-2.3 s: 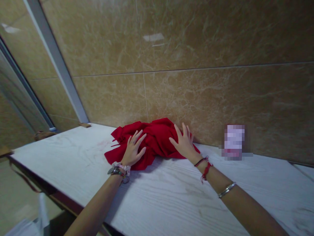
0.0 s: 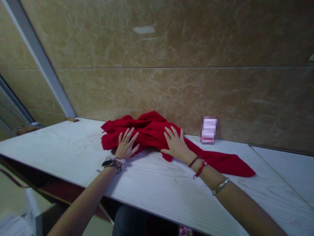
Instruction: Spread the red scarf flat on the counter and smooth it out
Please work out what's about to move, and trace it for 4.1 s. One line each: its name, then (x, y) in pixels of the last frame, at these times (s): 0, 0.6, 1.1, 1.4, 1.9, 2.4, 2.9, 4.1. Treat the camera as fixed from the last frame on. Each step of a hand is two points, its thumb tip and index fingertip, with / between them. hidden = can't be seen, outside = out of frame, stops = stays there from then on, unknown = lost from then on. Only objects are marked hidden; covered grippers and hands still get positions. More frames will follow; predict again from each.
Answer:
red fringed scarf: (189, 149) (182, 137) (208, 159) (195, 164) (204, 158) (206, 158) (204, 158) (204, 161)
left hand: (138, 144)/(139, 132) (136, 142)/(135, 130) (139, 146)/(139, 132) (163, 154)/(165, 140) (181, 157)/(187, 150) (193, 153)/(196, 145) (185, 153)/(187, 143) (181, 153)/(181, 142)
right hand: (161, 149)/(163, 134) (200, 122)/(198, 123) (277, 150)/(269, 141) (200, 166)/(199, 150) (208, 157)/(206, 153) (215, 160)/(212, 151) (209, 157)/(206, 154) (212, 160)/(211, 157)

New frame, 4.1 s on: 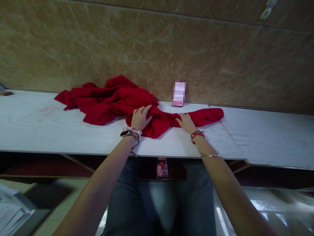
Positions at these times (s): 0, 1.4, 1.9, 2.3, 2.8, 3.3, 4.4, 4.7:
red fringed scarf: (171, 120) (176, 120) (173, 122) (175, 120) (178, 116) (184, 117) (185, 120) (179, 116)
left hand: (151, 116)/(150, 106) (150, 116)/(153, 112) (148, 116)/(151, 112) (157, 120)/(159, 113) (153, 118)/(154, 109) (152, 115)/(154, 109) (161, 123)/(165, 118) (154, 118)/(158, 111)
right hand: (177, 118)/(177, 117) (169, 123)/(167, 120) (176, 122)/(172, 120) (173, 120)/(170, 115) (187, 109)/(186, 110) (160, 124)/(160, 116) (190, 119)/(189, 115) (185, 111)/(181, 106)

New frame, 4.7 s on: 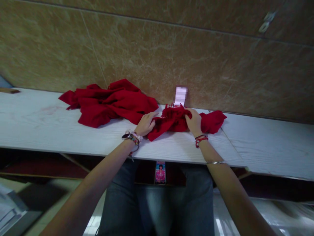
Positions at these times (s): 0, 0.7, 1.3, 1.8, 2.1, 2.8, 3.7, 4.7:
red fringed scarf: (180, 120) (177, 122) (175, 120) (176, 125) (173, 122) (171, 125) (168, 128) (167, 128)
left hand: (154, 121)/(159, 114) (157, 121)/(157, 110) (161, 128)/(166, 117) (156, 123)/(160, 116) (160, 127)/(163, 114) (159, 124)/(161, 112) (158, 123)/(157, 110) (160, 125)/(164, 117)
right hand: (185, 115)/(182, 110) (183, 124)/(180, 123) (177, 119)/(177, 117) (184, 126)/(183, 126) (180, 117)/(178, 118) (177, 121)/(172, 118) (177, 120)/(172, 120) (176, 122)/(169, 122)

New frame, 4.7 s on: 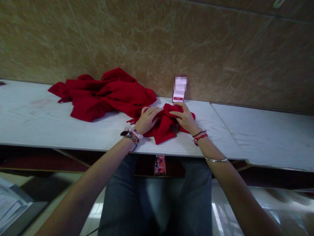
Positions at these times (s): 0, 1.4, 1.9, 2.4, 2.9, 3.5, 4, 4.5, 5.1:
red fringed scarf: (166, 121) (155, 115) (172, 116) (156, 121) (158, 121) (175, 115) (177, 115) (180, 114) (181, 124)
left hand: (159, 118)/(163, 110) (136, 100)/(137, 95) (160, 112)/(163, 108) (125, 102)/(126, 92) (150, 114)/(150, 101) (156, 120)/(158, 105) (156, 116)/(158, 107) (155, 113)/(157, 105) (163, 128)/(168, 115)
right hand: (175, 115)/(168, 114) (182, 110)/(180, 107) (218, 82)/(220, 82) (191, 117)/(188, 109) (186, 119)/(186, 114) (234, 91)/(236, 86) unknown

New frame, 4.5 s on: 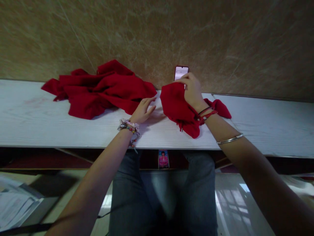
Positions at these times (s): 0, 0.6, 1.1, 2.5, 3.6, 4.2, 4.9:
red fringed scarf: (183, 107) (183, 117) (177, 111) (184, 103) (183, 105) (179, 108) (183, 106)
left hand: (156, 107)/(157, 98) (165, 122)/(170, 109) (143, 102)/(149, 100) (155, 103)/(156, 101) (139, 96)/(139, 93) (156, 112)/(158, 108) (151, 104)/(155, 104)
right hand: (181, 90)/(172, 88) (182, 108)/(182, 106) (184, 119)/(181, 112) (199, 93)/(193, 86) (201, 108)/(199, 105) (190, 104)/(185, 100) (167, 113)/(166, 113)

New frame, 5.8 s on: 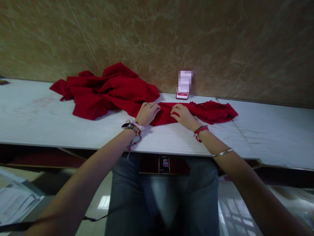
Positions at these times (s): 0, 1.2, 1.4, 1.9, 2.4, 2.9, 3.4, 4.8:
red fringed scarf: (187, 110) (182, 111) (182, 111) (182, 111) (181, 111) (178, 110) (178, 112) (184, 111)
left hand: (159, 109)/(160, 110) (161, 114)/(164, 115) (163, 116)/(163, 113) (163, 117)/(164, 114) (160, 112)/(162, 113) (152, 106)/(155, 106) (150, 104)/(151, 101) (176, 115)/(176, 106)
right hand: (171, 115)/(170, 116) (174, 116)/(174, 118) (175, 117)/(174, 119) (175, 117)/(173, 119) (177, 117)/(176, 119) (179, 113)/(177, 115) (174, 125)/(170, 121) (185, 90)/(183, 92)

